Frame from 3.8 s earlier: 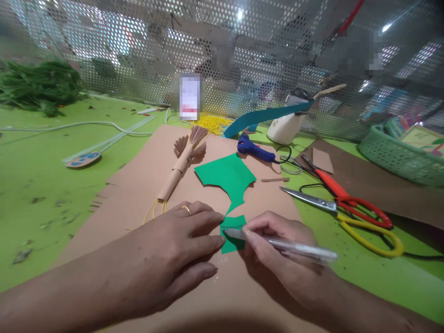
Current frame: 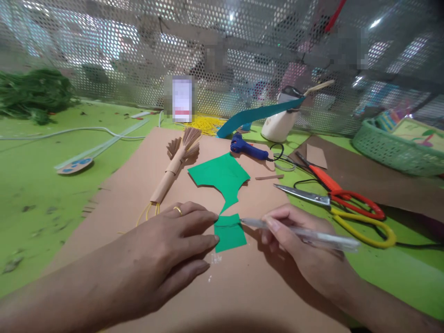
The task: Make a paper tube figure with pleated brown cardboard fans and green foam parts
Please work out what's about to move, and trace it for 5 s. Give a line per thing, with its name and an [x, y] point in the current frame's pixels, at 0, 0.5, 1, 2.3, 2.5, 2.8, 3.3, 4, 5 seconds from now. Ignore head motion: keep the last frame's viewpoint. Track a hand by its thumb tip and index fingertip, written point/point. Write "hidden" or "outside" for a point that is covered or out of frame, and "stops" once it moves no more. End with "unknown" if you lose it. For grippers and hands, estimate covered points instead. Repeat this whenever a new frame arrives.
clear silver pen: [299, 234] [280, 232] [279, 233] [285, 245] [287, 249] [289, 254] [283, 235] [281, 237] [285, 241]
left hand: [212, 259]/[230, 252] [210, 262]/[223, 256] [210, 262]/[221, 257] [210, 264]/[221, 260] [210, 262]/[221, 257] [211, 262]/[226, 255] [210, 262]/[224, 255] [210, 261]/[228, 254] [206, 259]/[223, 251]
right hand: [267, 221]/[264, 233] [249, 224]/[246, 231] [248, 223]/[245, 230] [251, 237]/[248, 247] [249, 241]/[247, 252] [250, 248]/[250, 261] [250, 227]/[245, 231] [250, 227]/[245, 231] [253, 229]/[249, 236]

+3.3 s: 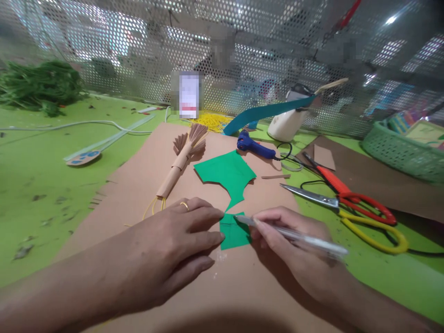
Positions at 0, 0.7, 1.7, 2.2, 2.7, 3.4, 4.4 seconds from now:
clear silver pen: [291, 235] [289, 236] [292, 240] [308, 250] [320, 256] [321, 243] [288, 228]
right hand: [256, 225]/[251, 229] [257, 225]/[251, 229] [260, 227]/[255, 234] [271, 233]/[272, 250] [278, 239]/[280, 258] [281, 229]/[278, 238] [256, 219]/[256, 229]

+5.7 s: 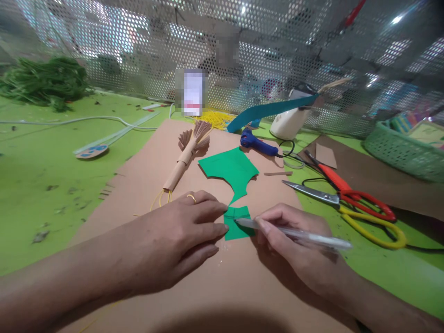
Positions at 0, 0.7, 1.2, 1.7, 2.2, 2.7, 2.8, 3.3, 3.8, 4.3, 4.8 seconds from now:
clear silver pen: [293, 234] [296, 246] [297, 248] [299, 247] [298, 247] [309, 236] [311, 234] [321, 229] [285, 229] [285, 230] [292, 238]
right hand: [259, 224]/[258, 235] [260, 236]/[257, 247] [259, 240]/[261, 255] [261, 237]/[262, 250] [261, 238]/[260, 251] [272, 225]/[272, 239] [274, 221]/[277, 239] [282, 212]/[286, 230] [250, 223]/[251, 227] [252, 223]/[251, 229] [258, 228]/[257, 236]

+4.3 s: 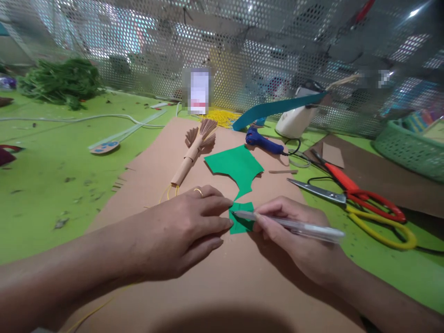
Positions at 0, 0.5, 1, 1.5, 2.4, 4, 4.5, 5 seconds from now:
clear silver pen: [289, 225] [296, 232] [314, 242] [329, 251] [311, 212] [297, 208] [298, 211] [300, 212]
right hand: [257, 217]/[255, 223] [262, 222]/[261, 230] [276, 230]/[276, 239] [288, 237]/[288, 247] [276, 204]/[278, 216] [270, 197]/[270, 210] [271, 200]/[272, 214] [272, 200]/[275, 216]

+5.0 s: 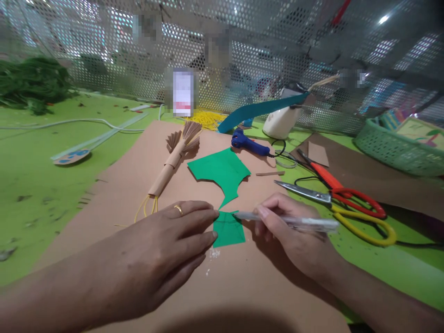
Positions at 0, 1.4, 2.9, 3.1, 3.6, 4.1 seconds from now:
clear silver pen: [286, 220] [287, 223] [283, 225] stops
right hand: [257, 209]/[261, 225] [257, 212]/[259, 229] [253, 217]/[251, 227] [253, 219]/[251, 232] [253, 219]/[251, 231] [252, 216]/[251, 227]

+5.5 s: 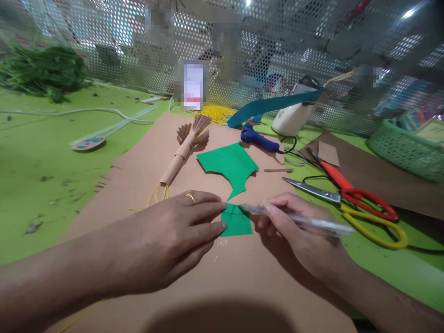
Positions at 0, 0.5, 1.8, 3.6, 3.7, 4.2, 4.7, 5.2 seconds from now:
clear silver pen: [296, 218] [305, 216] [291, 234] [285, 237] [285, 238] [293, 236] [280, 236] [279, 236]
left hand: [219, 241]/[237, 246] [217, 243]/[233, 242] [214, 243]/[226, 244] [217, 240]/[234, 243] [218, 241]/[236, 244] [217, 241]/[232, 237] [216, 240]/[231, 235] [215, 238]/[231, 233]
right hand: [264, 207]/[262, 218] [271, 207]/[262, 211] [256, 225]/[254, 227] [253, 228]/[249, 233] [254, 228]/[249, 232] [260, 225]/[255, 232] [249, 229]/[243, 229] [248, 230]/[243, 229]

